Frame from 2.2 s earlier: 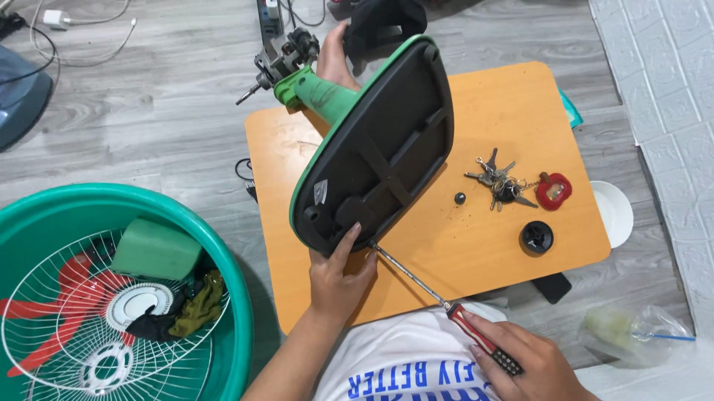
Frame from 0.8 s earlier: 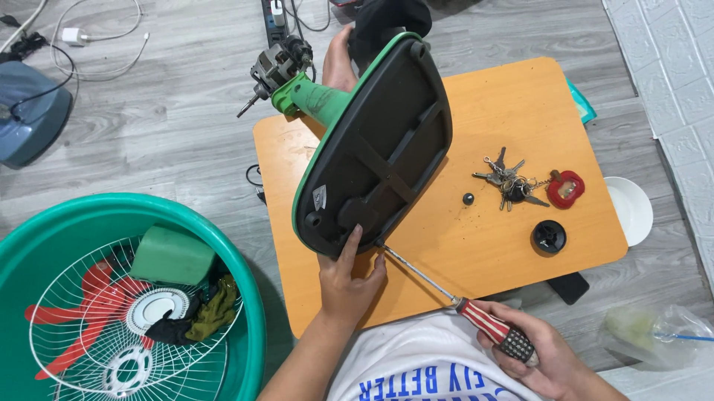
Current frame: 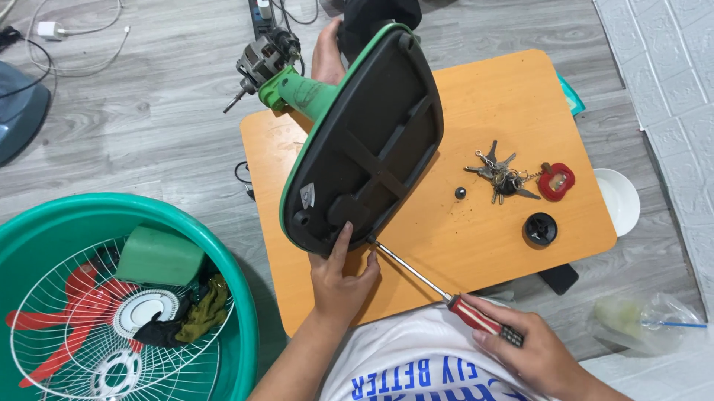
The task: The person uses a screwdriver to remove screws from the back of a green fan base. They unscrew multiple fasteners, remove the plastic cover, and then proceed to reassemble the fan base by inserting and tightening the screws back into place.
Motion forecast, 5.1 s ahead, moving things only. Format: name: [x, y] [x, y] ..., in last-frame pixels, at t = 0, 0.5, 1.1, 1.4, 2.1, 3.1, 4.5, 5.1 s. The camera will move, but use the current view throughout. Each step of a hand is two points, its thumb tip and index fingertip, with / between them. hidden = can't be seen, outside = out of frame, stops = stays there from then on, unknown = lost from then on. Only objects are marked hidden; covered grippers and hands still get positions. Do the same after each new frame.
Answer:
screwdriver with flag-pattern handle: [453, 302] [459, 294] [456, 298] [458, 288] [445, 298] [448, 296] [447, 289] [447, 277]
left hand: [368, 254]/[349, 223] [366, 251]/[347, 222] [368, 252]/[348, 223] [364, 251]/[344, 224] [364, 250]/[343, 219] [362, 249]/[341, 219] [364, 250]/[344, 217] [364, 245]/[344, 209]
right hand: [475, 337]/[460, 297] [486, 338]/[499, 291] [489, 335]/[459, 296] [511, 296]/[488, 284] [478, 343]/[470, 307] [478, 339]/[457, 293] [511, 314]/[482, 296] [489, 316]/[492, 285]

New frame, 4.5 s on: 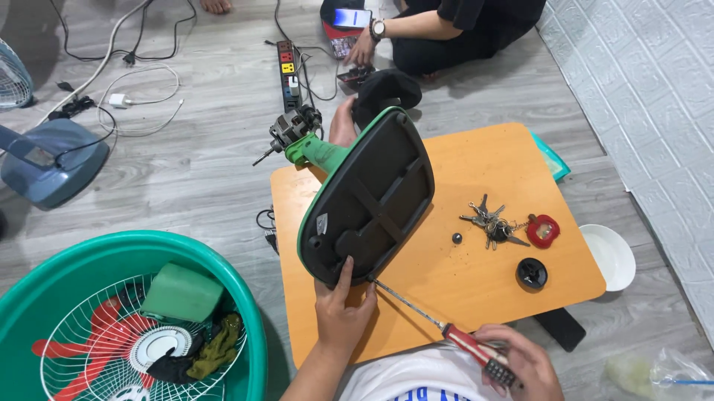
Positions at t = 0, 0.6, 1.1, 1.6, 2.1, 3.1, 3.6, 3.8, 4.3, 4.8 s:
right hand: [509, 355]/[482, 338] [489, 357]/[491, 327] [477, 377]/[466, 338] [495, 366]/[474, 345] [471, 372]/[456, 331] [465, 379]/[460, 342] [488, 341]/[481, 325] [484, 383]/[482, 367] [483, 365]/[471, 331] [472, 373]/[468, 326]

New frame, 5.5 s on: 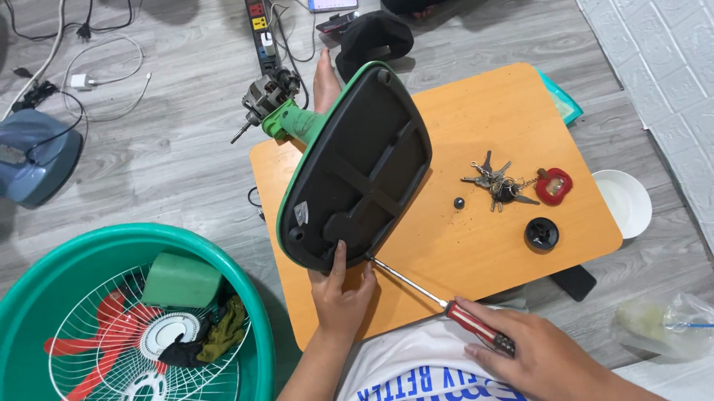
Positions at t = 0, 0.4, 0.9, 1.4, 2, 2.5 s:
right hand: [469, 352]/[459, 300] [476, 327]/[446, 312] [469, 362]/[454, 316] [492, 313]/[459, 302] [491, 341]/[489, 329] [490, 324]/[483, 315]

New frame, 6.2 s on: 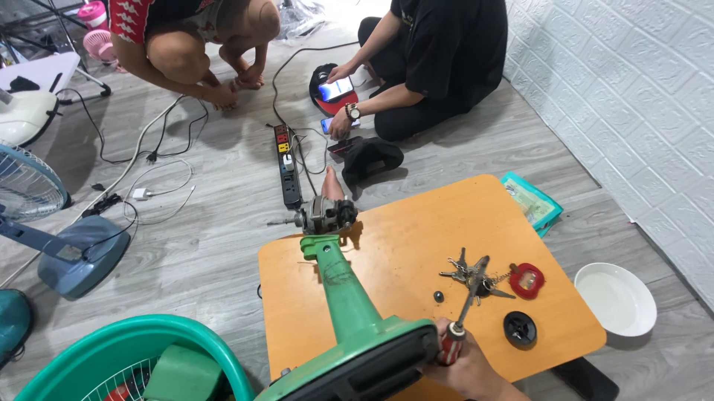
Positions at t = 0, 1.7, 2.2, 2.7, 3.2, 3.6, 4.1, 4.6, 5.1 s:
green fan base with motor: hidden hidden hidden [327, 322] [328, 304] stops
screwdriver with flag-pattern handle: [459, 323] [440, 324] [423, 308] [429, 295] [460, 296] [452, 337] [456, 310] [444, 301] [434, 307]
small black rubber foot with screw: [438, 296] hidden [440, 297] [441, 308] [441, 319] [430, 348] [426, 328] [420, 330] [414, 329]
right hand: [420, 371]/[436, 348] [429, 334]/[441, 335] [425, 325]/[428, 305] [434, 313]/[434, 301] [447, 322]/[443, 311] [433, 359]/[437, 350] [428, 338]/[439, 326] [424, 339]/[434, 323] [419, 338]/[427, 325]

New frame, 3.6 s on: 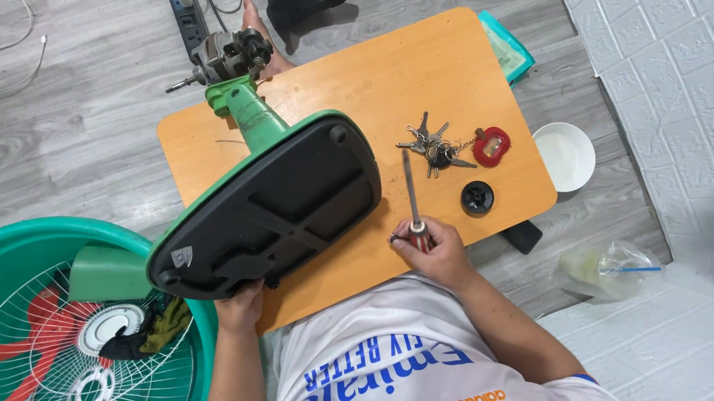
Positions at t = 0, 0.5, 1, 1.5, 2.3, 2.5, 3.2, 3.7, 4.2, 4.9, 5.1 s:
screwdriver with flag-pattern handle: [417, 223] [421, 193] [409, 184] [398, 191] [403, 200] [394, 209] [393, 213] [391, 214] [395, 209] [464, 263] [473, 270]
small black rubber foot with screw: [394, 237] [388, 216] [382, 218] [376, 218] [377, 213] hidden hidden hidden hidden [378, 232] [377, 233]
left hand: [258, 287]/[240, 265] [256, 288]/[241, 272] [256, 288]/[247, 281] [259, 289]/[248, 284] [260, 287]/[242, 265] [261, 287]/[242, 263] [259, 286]/[236, 264] [311, 293]/[310, 295] [385, 237]/[385, 218] [380, 236]/[382, 221] [379, 240]/[377, 225]
right hand: [396, 245]/[401, 237] [390, 224]/[402, 212] [386, 225]/[396, 208] [380, 226]/[390, 211] [384, 221]/[389, 211] [388, 226]/[385, 212] [388, 234]/[386, 218] [389, 234]/[386, 219] [395, 232]/[384, 197] [465, 276]/[459, 256] [488, 287]/[475, 259]

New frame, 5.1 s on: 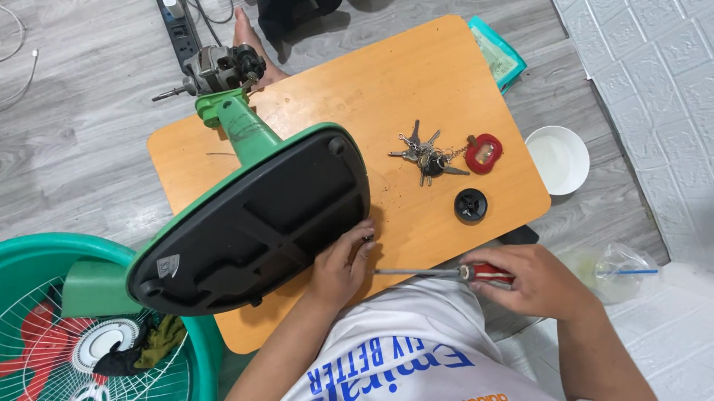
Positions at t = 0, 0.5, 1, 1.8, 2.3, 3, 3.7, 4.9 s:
screwdriver with flag-pattern handle: [464, 272] [477, 254] [474, 254] [477, 257] [475, 259] [481, 261] [464, 271] [455, 274]
small black rubber foot with screw: [369, 237] [371, 241] [376, 244] [377, 248] [378, 253] [379, 252] [363, 245] hidden
left hand: [371, 244]/[369, 230] [375, 248]/[371, 231] [379, 251]/[374, 239] [378, 255]/[379, 237] [379, 259]/[381, 244] [377, 257]/[381, 242] [363, 250]/[371, 239] [350, 253]/[362, 247]
right hand: [479, 288]/[466, 262] [498, 272]/[487, 242] [495, 269]/[485, 244] [500, 271]/[485, 245] [505, 271]/[490, 245] [506, 273]/[495, 249] [507, 303]/[490, 279] [490, 309]/[490, 270]

